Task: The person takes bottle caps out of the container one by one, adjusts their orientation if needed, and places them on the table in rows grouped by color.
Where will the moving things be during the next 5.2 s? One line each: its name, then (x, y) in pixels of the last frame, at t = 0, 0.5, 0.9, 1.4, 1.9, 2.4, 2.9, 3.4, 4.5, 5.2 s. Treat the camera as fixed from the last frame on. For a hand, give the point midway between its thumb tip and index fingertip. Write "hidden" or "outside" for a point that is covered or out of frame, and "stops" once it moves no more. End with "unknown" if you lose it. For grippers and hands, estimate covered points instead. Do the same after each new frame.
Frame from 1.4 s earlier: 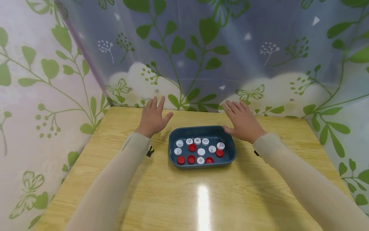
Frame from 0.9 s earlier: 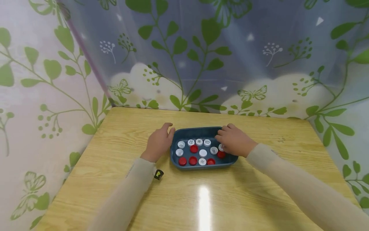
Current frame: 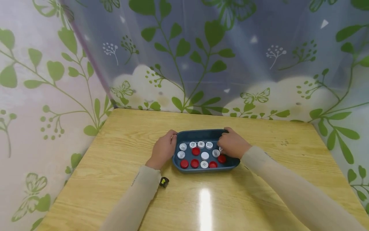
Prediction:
white bottle cap with pink print: (221, 149) (221, 149) (220, 142) (213, 159) (196, 188) (186, 188) (184, 184) (182, 186) stops
dark blue plastic container: (206, 151) (207, 151) (207, 151) (207, 150) (209, 149) (209, 149) (209, 147) (211, 147) stops
right hand: (220, 148) (221, 147) (217, 142) (209, 158) (195, 184) (186, 185) (184, 182) stops

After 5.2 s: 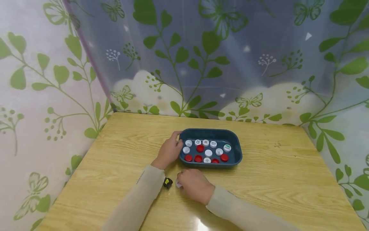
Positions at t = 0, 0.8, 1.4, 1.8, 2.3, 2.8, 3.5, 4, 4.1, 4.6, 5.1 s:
white bottle cap with green print: (227, 148) (227, 148) (225, 148) (225, 148) (225, 148) (224, 147) (221, 139) (202, 172) (197, 177) (190, 182) (191, 182)
right hand: (183, 181) (187, 169) (222, 144) (225, 148) (225, 147) (223, 146) (218, 140) (201, 169) (198, 174) (191, 179) (191, 180)

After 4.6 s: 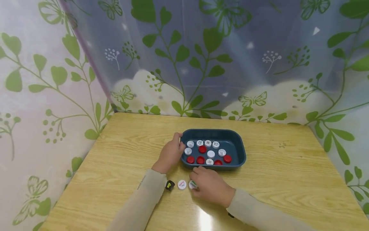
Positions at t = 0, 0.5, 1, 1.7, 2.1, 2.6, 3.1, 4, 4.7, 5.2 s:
right hand: (193, 182) (193, 182) (193, 182) (192, 183) (192, 182) (212, 148) (218, 150) (219, 151) (218, 151) (219, 145)

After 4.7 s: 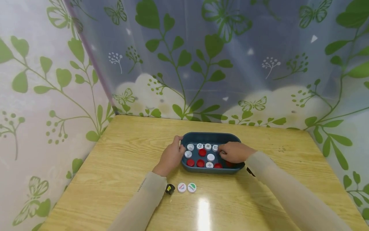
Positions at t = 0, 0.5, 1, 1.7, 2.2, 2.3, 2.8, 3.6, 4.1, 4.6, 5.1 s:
white bottle cap with gray square print: (222, 153) (219, 154) (219, 155) (218, 155) (219, 140) (219, 144) (214, 171) (204, 187) (201, 187) (201, 187) hidden
right hand: (218, 154) (219, 149) (217, 154) (217, 154) (219, 143) (219, 145) (212, 170) (203, 185) (201, 186) (200, 185) (180, 187)

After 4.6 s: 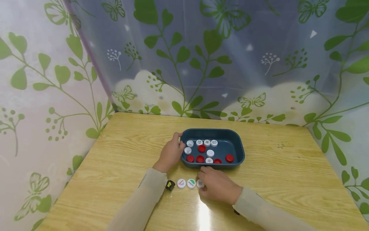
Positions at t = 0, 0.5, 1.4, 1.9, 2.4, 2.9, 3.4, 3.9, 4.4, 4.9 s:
white bottle cap with blue-green lettering: (214, 143) (214, 143) (214, 143) (214, 143) (214, 143) (216, 144) (216, 145) (215, 137) (213, 185) (210, 183)
right hand: (199, 182) (180, 184) (182, 181) (192, 154) (214, 142) (215, 144) (216, 143) (212, 140) (211, 182) (208, 182)

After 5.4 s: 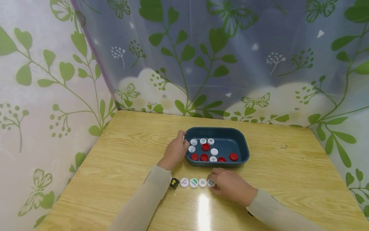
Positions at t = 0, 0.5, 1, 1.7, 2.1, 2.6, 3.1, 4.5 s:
right hand: (210, 182) (211, 182) (212, 182) (218, 155) (214, 151) (211, 151) (212, 151) (212, 146)

